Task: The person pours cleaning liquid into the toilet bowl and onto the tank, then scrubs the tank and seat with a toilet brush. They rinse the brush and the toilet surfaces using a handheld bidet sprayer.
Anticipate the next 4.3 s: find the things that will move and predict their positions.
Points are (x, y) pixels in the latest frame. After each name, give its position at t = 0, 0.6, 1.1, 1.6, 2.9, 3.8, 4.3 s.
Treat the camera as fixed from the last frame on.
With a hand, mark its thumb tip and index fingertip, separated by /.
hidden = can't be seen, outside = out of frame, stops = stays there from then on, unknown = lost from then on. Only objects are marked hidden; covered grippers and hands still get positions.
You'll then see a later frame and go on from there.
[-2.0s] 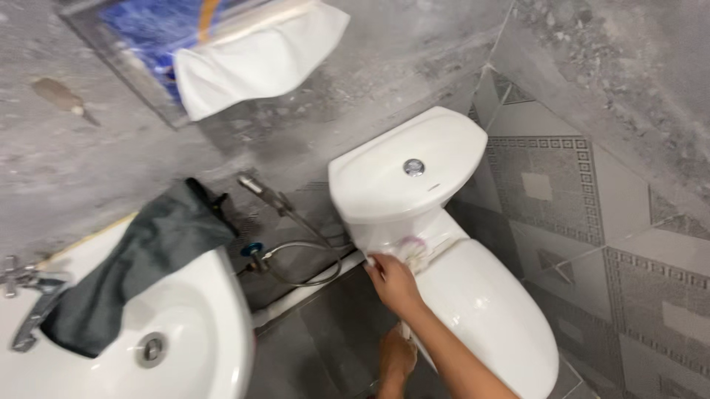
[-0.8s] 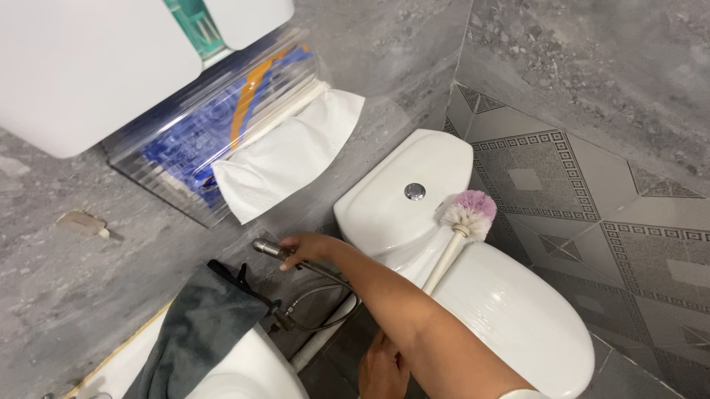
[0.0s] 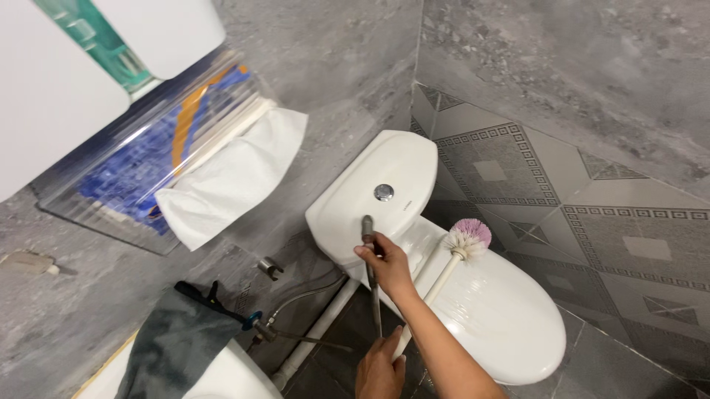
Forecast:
white toilet brush with pink bristles: (439, 284) (446, 282) (445, 281) (440, 277) (447, 253) (412, 268) (423, 263)
chrome handheld bidet sprayer: (368, 237) (377, 243) (361, 250) (338, 268) (403, 233) (362, 301) (351, 302)
left hand: (399, 360)/(398, 326) (404, 358)/(405, 324) (403, 355)/(406, 334) (404, 343)/(401, 331) (416, 343)/(408, 312) (428, 353)/(408, 339) (430, 345)/(409, 316)
right hand: (354, 249)/(359, 242) (360, 252)/(367, 251) (345, 262)/(351, 261) (330, 283)/(340, 281) (389, 235)/(396, 237) (349, 309)/(364, 305) (337, 323)/(351, 306)

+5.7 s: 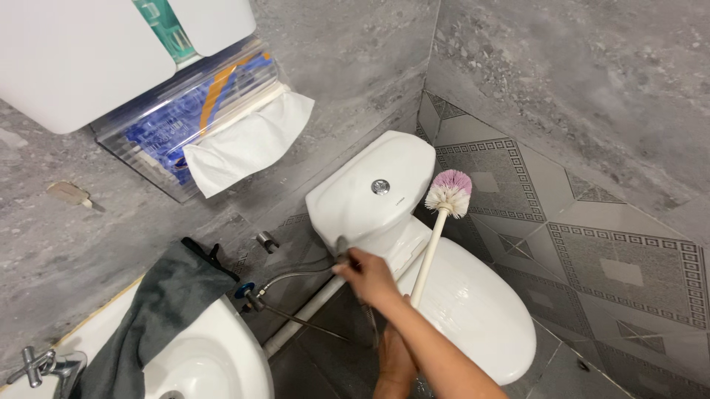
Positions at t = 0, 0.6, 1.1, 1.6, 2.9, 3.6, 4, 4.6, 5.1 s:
white toilet brush with pink bristles: (429, 255) (423, 248) (423, 262) (408, 270) (401, 313) (408, 285) (401, 296) (396, 298) (390, 282)
chrome handheld bidet sprayer: (344, 255) (370, 214) (323, 257) (264, 234) (252, 238) stops
left hand: (415, 317)/(404, 295) (406, 325)/(396, 298) (412, 326)/(398, 319) (388, 329)/(387, 327) (404, 353)/(406, 351) (405, 317)/(401, 313) (404, 340)/(400, 331) (402, 334)/(392, 324) (386, 308)/(381, 304)
right hand: (331, 267)/(341, 261) (358, 221)/(366, 221) (319, 275)/(328, 254) (261, 247)/(259, 236) (408, 347)/(405, 341) (405, 302)/(408, 293) (398, 323)/(403, 314) (391, 331)/(394, 329) (378, 306)/(372, 312)

